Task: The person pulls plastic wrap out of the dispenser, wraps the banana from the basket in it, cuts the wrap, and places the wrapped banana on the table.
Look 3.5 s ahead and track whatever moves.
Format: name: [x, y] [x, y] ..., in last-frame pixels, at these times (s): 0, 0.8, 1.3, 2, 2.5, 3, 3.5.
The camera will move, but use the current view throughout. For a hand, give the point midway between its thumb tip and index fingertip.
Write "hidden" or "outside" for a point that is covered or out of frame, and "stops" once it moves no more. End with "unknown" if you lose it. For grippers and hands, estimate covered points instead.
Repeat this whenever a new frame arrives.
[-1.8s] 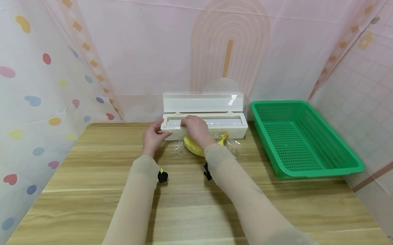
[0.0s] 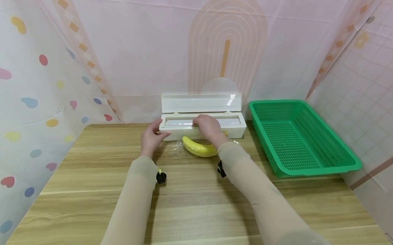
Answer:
right hand: [188, 126] [191, 126] [193, 126] [195, 125] [195, 125] [197, 125] [203, 125]

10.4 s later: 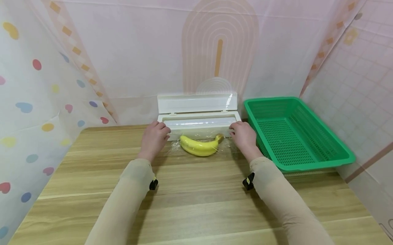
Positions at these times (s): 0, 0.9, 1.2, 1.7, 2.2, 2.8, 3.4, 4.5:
clear plastic wrap sheet: [200, 144] [200, 144] [200, 145] [200, 147] [200, 148] [200, 149] [200, 149] [197, 151]
left hand: [161, 134] [159, 138] [159, 140] [159, 141] [161, 146] [156, 150] [156, 148] [159, 143]
right hand: [221, 131] [218, 135] [218, 137] [219, 141] [219, 142] [220, 141] [203, 142] [192, 152]

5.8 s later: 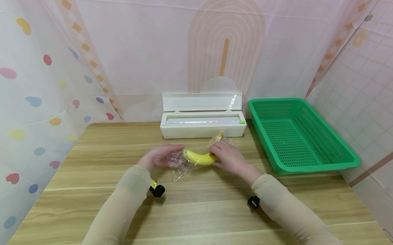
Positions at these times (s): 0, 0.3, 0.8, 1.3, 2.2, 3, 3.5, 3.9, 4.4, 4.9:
yellow banana bunch: [204, 159] [207, 160] [210, 162] [207, 157] [201, 152] [202, 153] [203, 156] [203, 159] stops
left hand: [177, 148] [182, 152] [191, 157] [194, 161] [188, 157] [188, 157] [192, 163] [191, 164] [190, 163] [189, 148]
right hand: [203, 159] [206, 160] [209, 161] [204, 158] [202, 146] [196, 141] [195, 147] stops

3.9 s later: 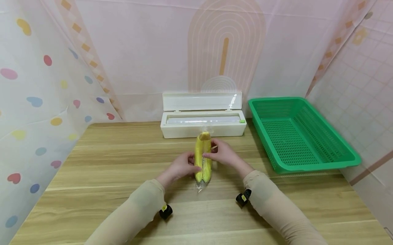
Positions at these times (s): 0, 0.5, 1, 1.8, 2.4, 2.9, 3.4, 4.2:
left hand: [191, 164] [190, 163] [189, 148] [189, 144] [189, 144] [189, 144] [190, 145] [192, 146]
right hand: [195, 150] [195, 147] [196, 147] [194, 148] [194, 148] [204, 136] [196, 136] [195, 143]

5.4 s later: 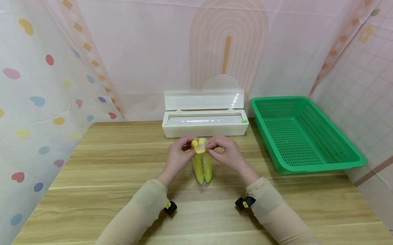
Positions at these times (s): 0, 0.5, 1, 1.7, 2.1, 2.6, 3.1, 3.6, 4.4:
right hand: [198, 150] [199, 149] [195, 145] [197, 146] [209, 145] [196, 153] [194, 152] [196, 149] [201, 148]

